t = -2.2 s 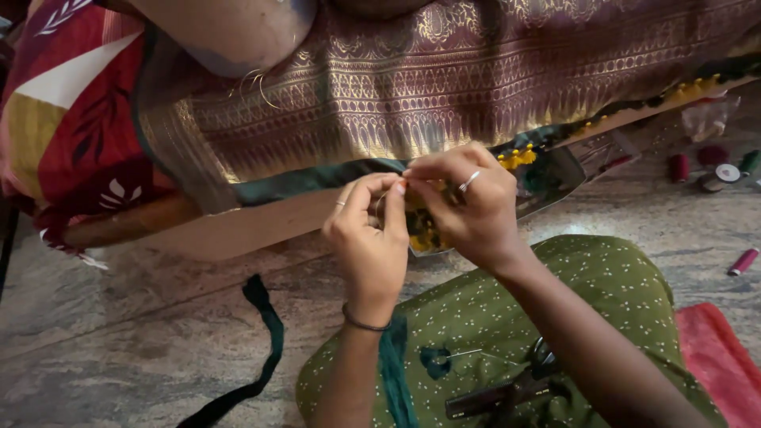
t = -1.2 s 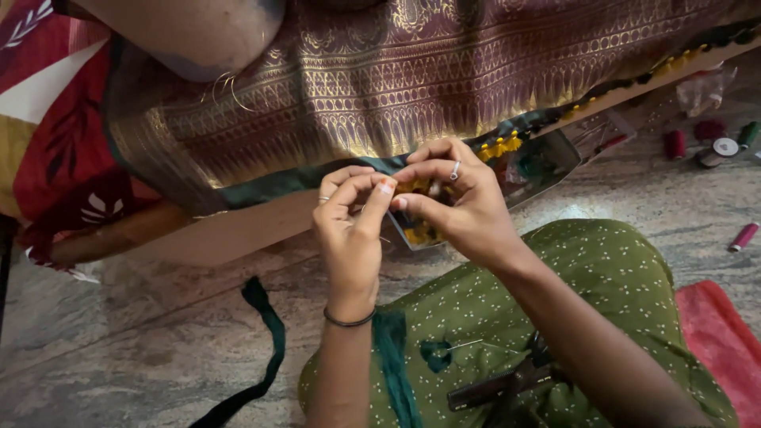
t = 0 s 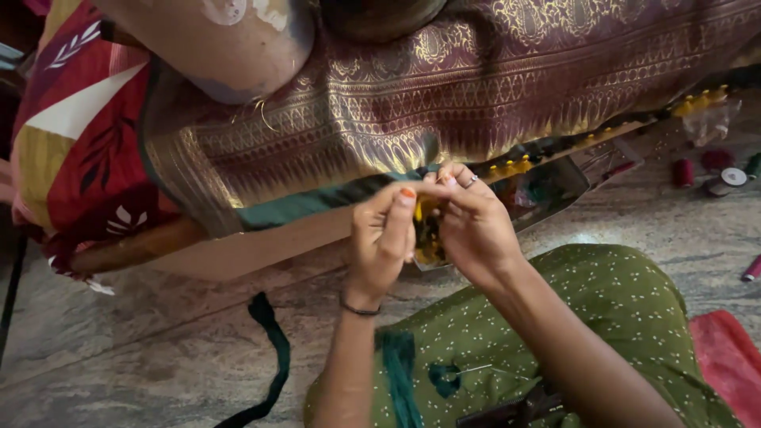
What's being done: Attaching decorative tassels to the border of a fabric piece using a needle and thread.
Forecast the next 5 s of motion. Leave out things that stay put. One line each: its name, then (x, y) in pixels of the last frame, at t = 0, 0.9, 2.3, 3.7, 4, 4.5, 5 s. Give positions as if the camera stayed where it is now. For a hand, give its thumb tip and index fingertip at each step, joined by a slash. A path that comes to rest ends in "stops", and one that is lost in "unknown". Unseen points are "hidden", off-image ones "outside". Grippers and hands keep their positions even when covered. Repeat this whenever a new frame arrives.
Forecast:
black-handled scissors: (537, 404) (537, 404) (601, 319) (573, 250) (579, 229) (577, 232) (535, 222)
needle with yellow thread bundle: hidden hidden (424, 209) hidden (425, 208) (421, 241) hidden
maroon and gold saree: (428, 107) (424, 105) (421, 113) (409, 101) (416, 99) (425, 116) (415, 114)
left hand: (405, 192)/(429, 194) (413, 201)/(423, 210) (392, 210)/(399, 208) (399, 191)/(375, 188) (402, 189)/(411, 188) (406, 217)/(421, 217) (400, 221)/(415, 221)
right hand: (448, 179)/(447, 177) (442, 182)/(440, 182) (592, 345)/(591, 332) (577, 286)/(596, 282) (590, 272)/(586, 242) (598, 278)/(596, 220) (553, 263)/(574, 234)

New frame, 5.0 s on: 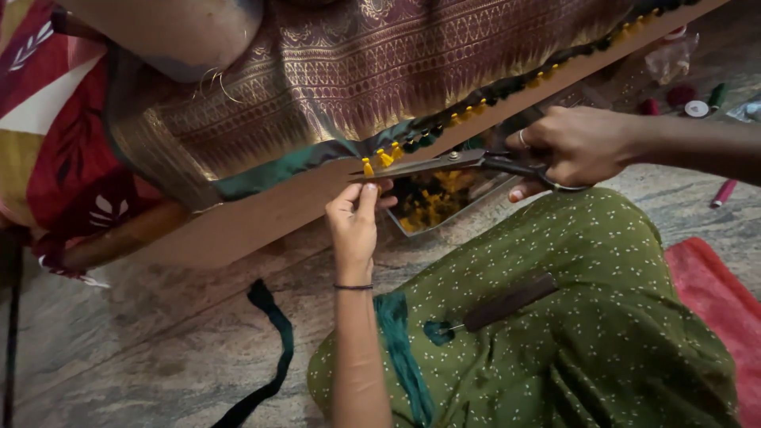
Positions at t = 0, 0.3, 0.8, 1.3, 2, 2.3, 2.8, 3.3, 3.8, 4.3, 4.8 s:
black-handled scissors: (490, 162) (490, 161) (495, 159) (562, 296) (606, 354) stops
needle with yellow thread bundle: hidden hidden hidden hidden (411, 192) (479, 216) (607, 220) (588, 218) (599, 225) stops
maroon and gold saree: (369, 71) (374, 65) (377, 64) (381, 71) (381, 71) (381, 71) (381, 71) (382, 70) (399, 58) (414, 39) (410, 54)
left hand: (371, 182)/(386, 181) (373, 183)/(387, 181) (372, 174)/(379, 175) (373, 175)/(384, 178) (397, 185)/(406, 182) (400, 192)/(400, 191) (397, 181)/(395, 180) (366, 157)/(364, 154) (373, 160)/(374, 157) (357, 144)/(367, 138) (376, 162)/(383, 163)
right hand: (516, 203)/(537, 176) (522, 201)/(538, 179) (520, 200)/(539, 172) (579, 326)/(582, 315) (426, 211)/(434, 218) (495, 230)/(500, 236) (635, 248)/(649, 244) (596, 247)/(601, 233) (542, 106)/(540, 98) (604, 34)/(585, 40) (628, 36)/(627, 48)

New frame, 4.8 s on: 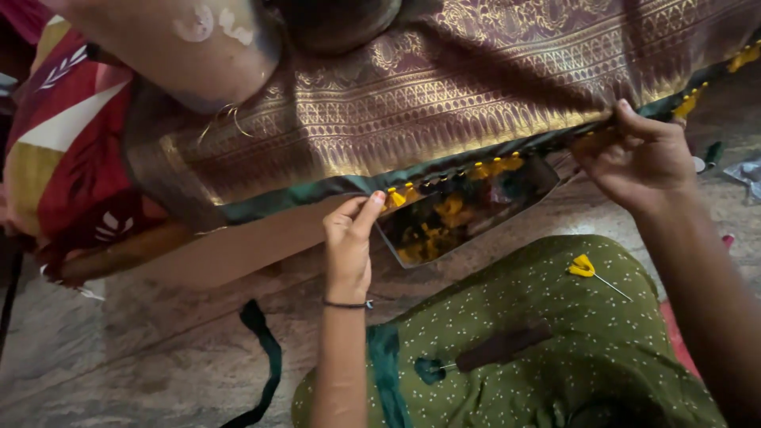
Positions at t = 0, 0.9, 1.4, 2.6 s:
maroon and gold saree: (416, 107) (424, 105) (449, 103) (450, 106)
left hand: (378, 200)/(385, 201) (372, 196)/(382, 183) (422, 187)/(429, 185) (456, 183)/(463, 185)
right hand: (620, 100)/(620, 111) (615, 114)/(615, 127) (632, 110)/(629, 119) (624, 115)/(624, 125)

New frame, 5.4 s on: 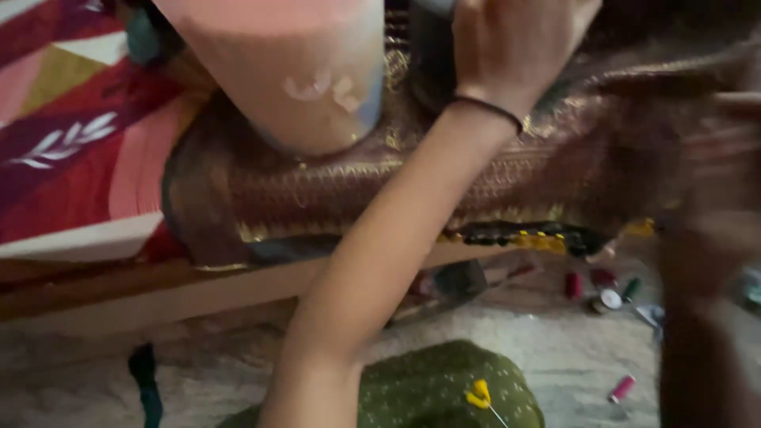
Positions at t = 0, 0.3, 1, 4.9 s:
maroon and gold saree: (499, 172) (515, 159) (444, 187) (477, 201)
large pink container: (297, 71) (297, 71) (343, 72) hidden
dark stone mortar: hidden (512, 73) (526, 62) (431, 77)
right hand: (593, 144)/(662, 95) (618, 106)/(676, 58) (371, 112)/(387, 24) (422, 29)/(447, 45)

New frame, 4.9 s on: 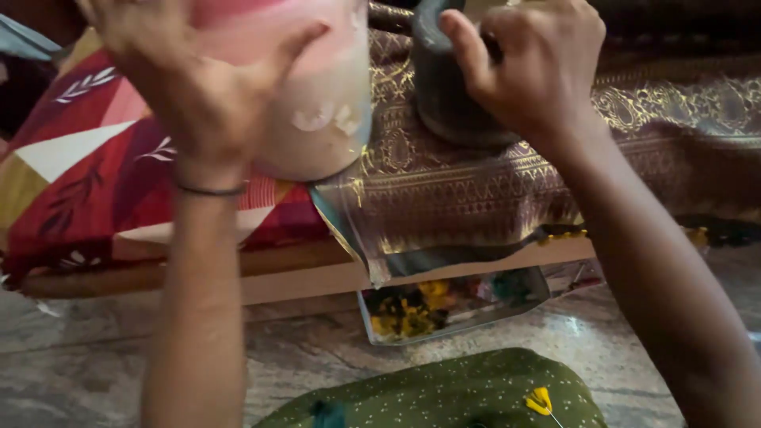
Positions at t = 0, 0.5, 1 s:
dark stone mortar: (470, 77) (513, 88) (493, 90)
right hand: (461, 30)/(487, 45) (580, 15)/(581, 50) (556, 32)/(554, 38)

